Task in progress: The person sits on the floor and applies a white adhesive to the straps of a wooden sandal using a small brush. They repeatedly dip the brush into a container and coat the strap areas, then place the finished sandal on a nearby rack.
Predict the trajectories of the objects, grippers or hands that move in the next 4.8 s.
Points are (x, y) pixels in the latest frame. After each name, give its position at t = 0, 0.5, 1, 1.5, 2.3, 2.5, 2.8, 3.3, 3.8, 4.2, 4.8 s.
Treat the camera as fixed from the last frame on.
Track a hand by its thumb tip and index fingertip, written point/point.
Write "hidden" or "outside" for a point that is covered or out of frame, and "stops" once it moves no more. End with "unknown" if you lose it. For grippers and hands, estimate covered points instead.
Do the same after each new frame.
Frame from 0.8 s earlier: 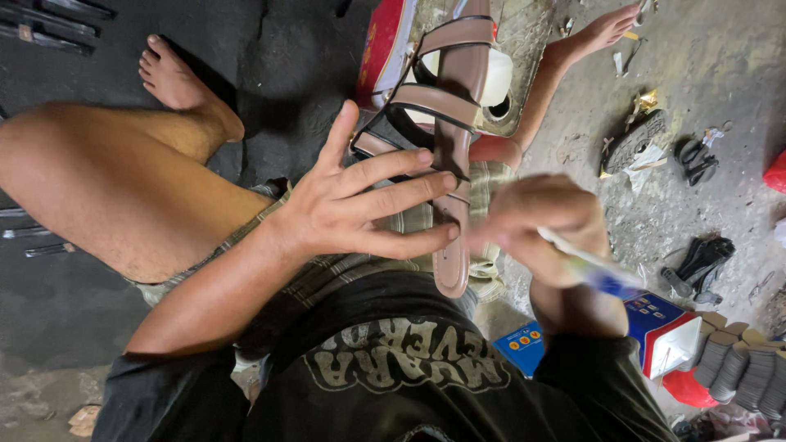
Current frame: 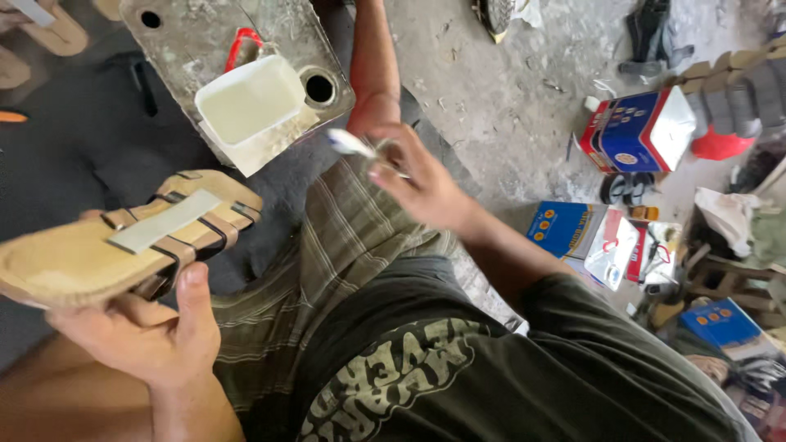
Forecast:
wooden sandal with pinkish straps: (129, 239) (207, 221) (207, 219) (216, 223) (211, 259) (205, 270) (196, 282) (198, 274) (196, 264) (194, 248) (178, 252)
small blue and white glue brush: (375, 156) (266, 208) (264, 220) (253, 201) (256, 180) (266, 177) (266, 177) (282, 176) (300, 211) (313, 130) (316, 60)
left hand: (195, 272)/(73, 268) (231, 261)/(194, 225) (238, 254)/(163, 233) (249, 263)/(174, 219) (221, 278)/(135, 213) (205, 281)/(122, 214) (187, 277)/(102, 209) (172, 263)/(101, 198) (166, 255)/(104, 191) (156, 249)/(102, 190) (44, 292)/(108, 169)
right hand: (374, 172)/(370, 139) (271, 214)/(254, 199) (267, 220)/(257, 209) (260, 201)/(252, 190) (257, 179)/(247, 169) (267, 177)/(258, 167) (265, 181)/(257, 169) (287, 172)/(271, 163) (299, 212)/(290, 203) (306, 129)/(302, 126) (308, 69)/(304, 67)

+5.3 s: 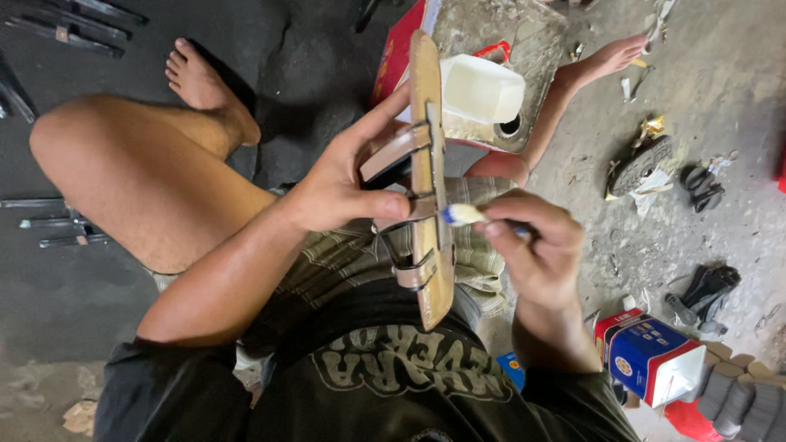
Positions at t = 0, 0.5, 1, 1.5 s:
small blue and white glue brush: (491, 220) (477, 228) (481, 204) (483, 221)
right hand: (496, 230)/(495, 215) (473, 227)/(477, 216) (481, 210)/(484, 197) (483, 223)/(486, 209)

